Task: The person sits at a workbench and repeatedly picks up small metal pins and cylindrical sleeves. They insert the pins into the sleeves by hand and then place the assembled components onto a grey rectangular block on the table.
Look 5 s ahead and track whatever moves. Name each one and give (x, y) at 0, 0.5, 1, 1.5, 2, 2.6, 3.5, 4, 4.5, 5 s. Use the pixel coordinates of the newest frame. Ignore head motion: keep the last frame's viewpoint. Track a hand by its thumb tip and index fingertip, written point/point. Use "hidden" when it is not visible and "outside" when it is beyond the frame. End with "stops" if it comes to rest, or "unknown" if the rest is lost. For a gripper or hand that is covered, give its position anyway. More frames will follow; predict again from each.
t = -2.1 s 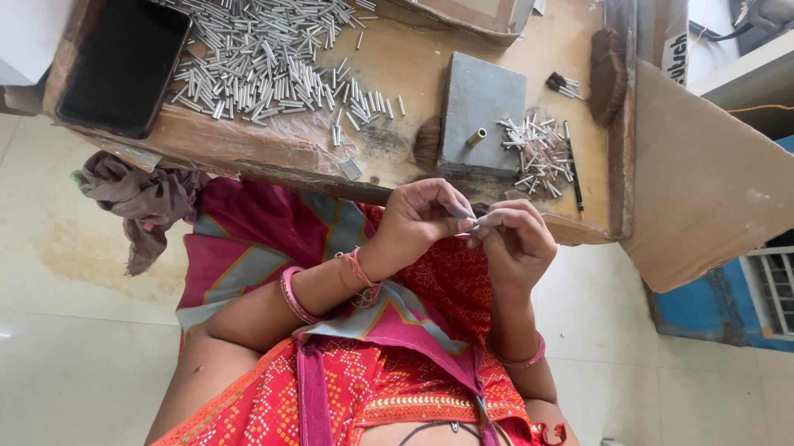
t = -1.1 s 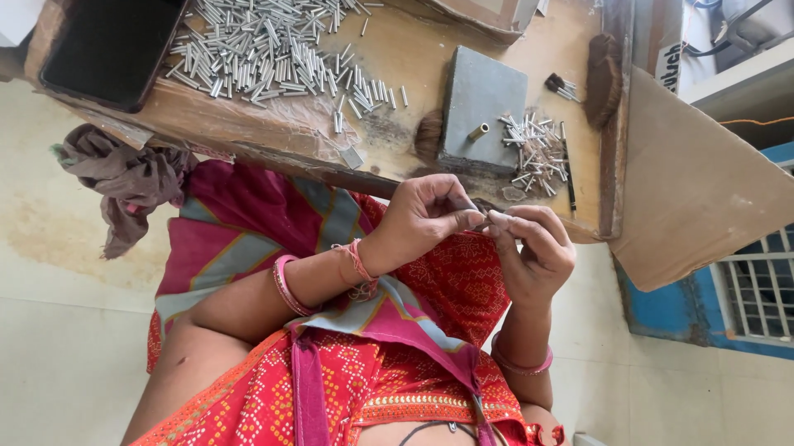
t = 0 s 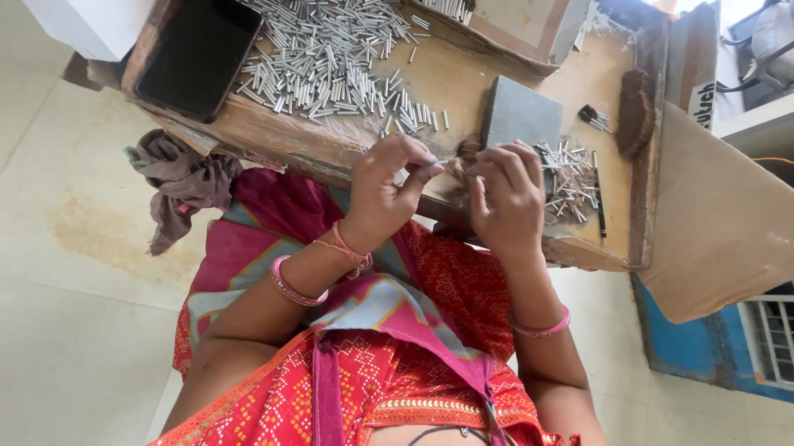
small silver metal sleeve: (438, 164) (454, 176) (458, 178) (482, 196) (497, 186) hidden hidden hidden hidden hidden
left hand: (437, 164)/(426, 161) (453, 178)/(441, 177) (452, 174)/(440, 180) (476, 188)/(458, 199) (488, 184)/(476, 189) (435, 119)/(452, 107) (488, 97)/(487, 101) (455, 73)/(479, 89) (458, 128)/(464, 116) (459, 140)/(464, 134)
right hand: (474, 175)/(477, 166) (466, 188)/(472, 176) (467, 185)/(476, 165) (483, 201)/(492, 196) (492, 196)/(502, 188) (544, 184)/(546, 183) (484, 162)/(486, 155) (467, 156)/(469, 143) (473, 144)/(478, 136) (500, 157)/(500, 158)

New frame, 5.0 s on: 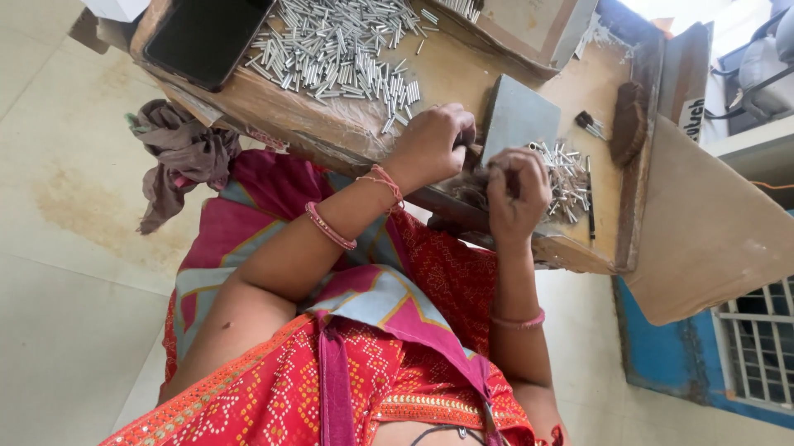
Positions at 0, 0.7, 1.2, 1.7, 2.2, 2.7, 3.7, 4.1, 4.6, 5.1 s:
small tuft of brown bristles: (491, 171) (471, 210) (470, 211) (471, 213) (469, 211) (468, 215) (467, 221) (463, 223) (460, 225) (471, 239)
left hand: (459, 146)/(463, 141) (454, 150)/(459, 146) (461, 151)/(465, 141) (458, 156)/(465, 149) (465, 158)/(465, 149) (468, 161)/(466, 152) (469, 166)/(465, 157) (470, 164)/(467, 155) (467, 166)/(464, 159) (474, 191)/(499, 160)
right hand: (498, 166)/(498, 167) (465, 209)/(468, 203) (466, 209)/(473, 206) (469, 210)/(473, 207) (468, 210)/(472, 208) (470, 212)/(474, 210) (468, 218)/(473, 216) (465, 222)/(469, 220) (460, 225)/(465, 221) (497, 234)/(499, 228)

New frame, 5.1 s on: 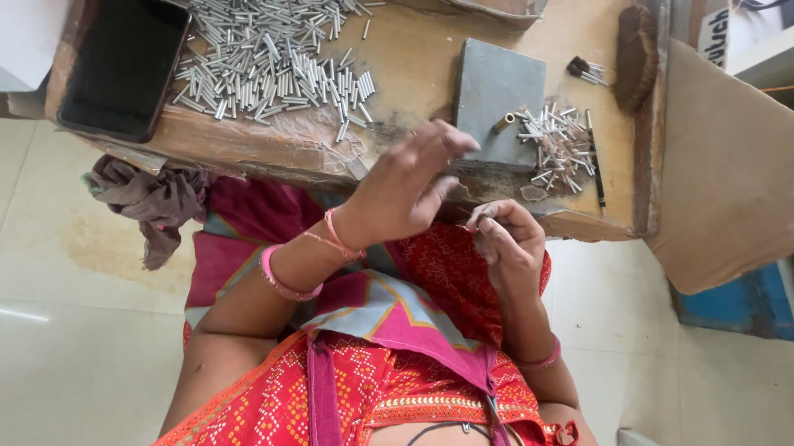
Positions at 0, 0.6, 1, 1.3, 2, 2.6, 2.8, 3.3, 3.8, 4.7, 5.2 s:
small silver metal sleeve: hidden hidden hidden hidden hidden hidden hidden (493, 189) (505, 205) (502, 226) (501, 229)
small tuft of brown bristles: (466, 227) (481, 227) (487, 229) (509, 195) (523, 203) (517, 202) (517, 200) (497, 193) (501, 205) (508, 230) (511, 232)
left hand: (451, 181)/(470, 146) (478, 218)/(471, 212) (485, 223)/(475, 216) outside outside (364, 143)/(371, 137) (367, 143)/(365, 134) (479, 189)/(493, 182) (495, 221)/(511, 206) (496, 229)/(487, 222) (494, 234)/(484, 226)
right hand: (494, 217)/(495, 211) (476, 245)/(472, 234) (487, 226)/(496, 223) (519, 187)/(519, 183) (527, 199)/(529, 194) (526, 193)/(529, 191) (523, 193)/(526, 191) (506, 191)/(504, 188) (513, 209)/(506, 205) (520, 231)/(520, 227) (510, 235)/(520, 224)

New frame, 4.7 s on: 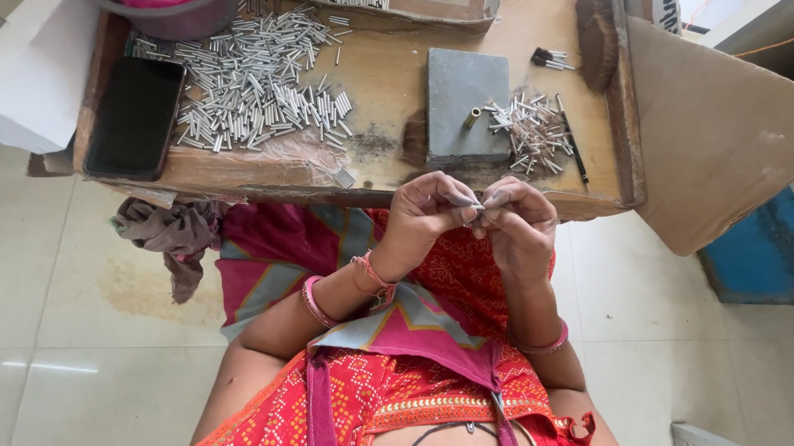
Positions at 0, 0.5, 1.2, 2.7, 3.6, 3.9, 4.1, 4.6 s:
small silver metal sleeve: (478, 207) (476, 209) (471, 210) (469, 216) stops
left hand: (472, 210)/(461, 205) (472, 216)/(461, 209) (463, 208)/(453, 213) (468, 216)/(458, 222) (468, 224)/(459, 226) stops
right hand: (497, 209)/(495, 204) (486, 213)/(491, 201) (485, 216)/(486, 206) (480, 217)/(478, 210) stops

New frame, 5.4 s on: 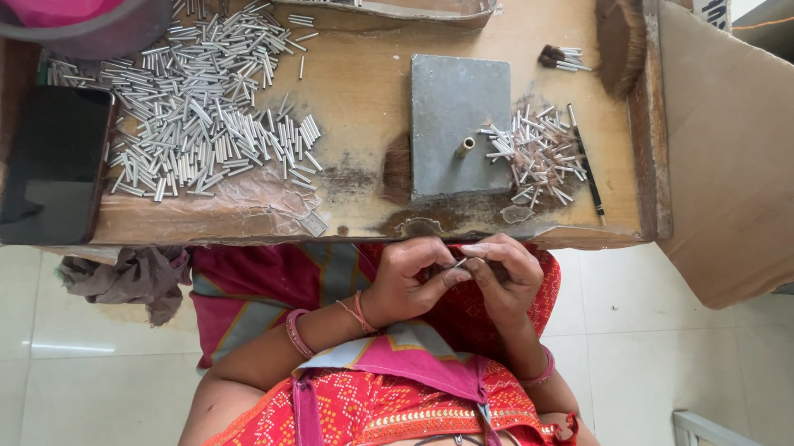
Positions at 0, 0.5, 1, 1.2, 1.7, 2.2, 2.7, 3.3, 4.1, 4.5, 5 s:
small silver metal sleeve: (460, 263) (473, 265) (470, 270) (471, 272) (474, 283) (475, 284) (461, 270) (460, 261) (462, 259) stops
left hand: (464, 275)/(448, 269) (470, 271)/(459, 267) (467, 272)/(456, 269) (468, 275)/(457, 269) (470, 286)/(458, 283) (470, 289)/(462, 295) (458, 271)/(450, 268) (454, 265)/(449, 262) (456, 266)/(452, 258) stops
right hand: (468, 257)/(470, 245) (483, 261)/(484, 255) (481, 274)/(482, 263) (479, 275)/(482, 264) (479, 287)/(491, 267) (476, 293)/(480, 278) (478, 273)/(484, 252) (462, 269)/(467, 253) stops

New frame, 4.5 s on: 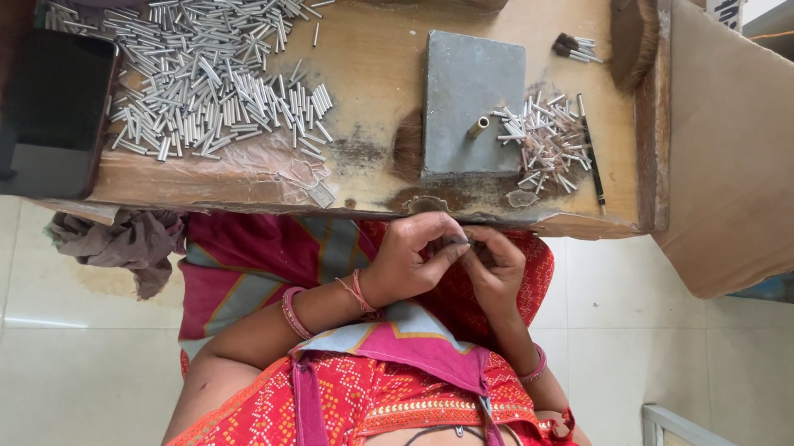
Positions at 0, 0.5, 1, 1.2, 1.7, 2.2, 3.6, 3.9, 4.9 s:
small silver metal sleeve: (465, 243) (468, 242) (469, 245) (467, 249) hidden hidden (483, 253) (487, 258) (470, 282)
left hand: (461, 247)/(458, 239) (464, 250)/(459, 240) (463, 253)/(460, 245) (462, 258)/(459, 251) (464, 269)/(463, 261) (465, 266)/(468, 261) (477, 260)/(476, 251) (479, 264)/(478, 258) (473, 270)/(478, 265)
right hand: (460, 248)/(463, 233) (464, 248)/(469, 231) (462, 250)/(467, 234) (462, 252)/(467, 237) (465, 262)/(464, 249) (465, 265)/(464, 248) (478, 262)/(513, 231) (490, 263)/(499, 254) (493, 261)/(495, 261)

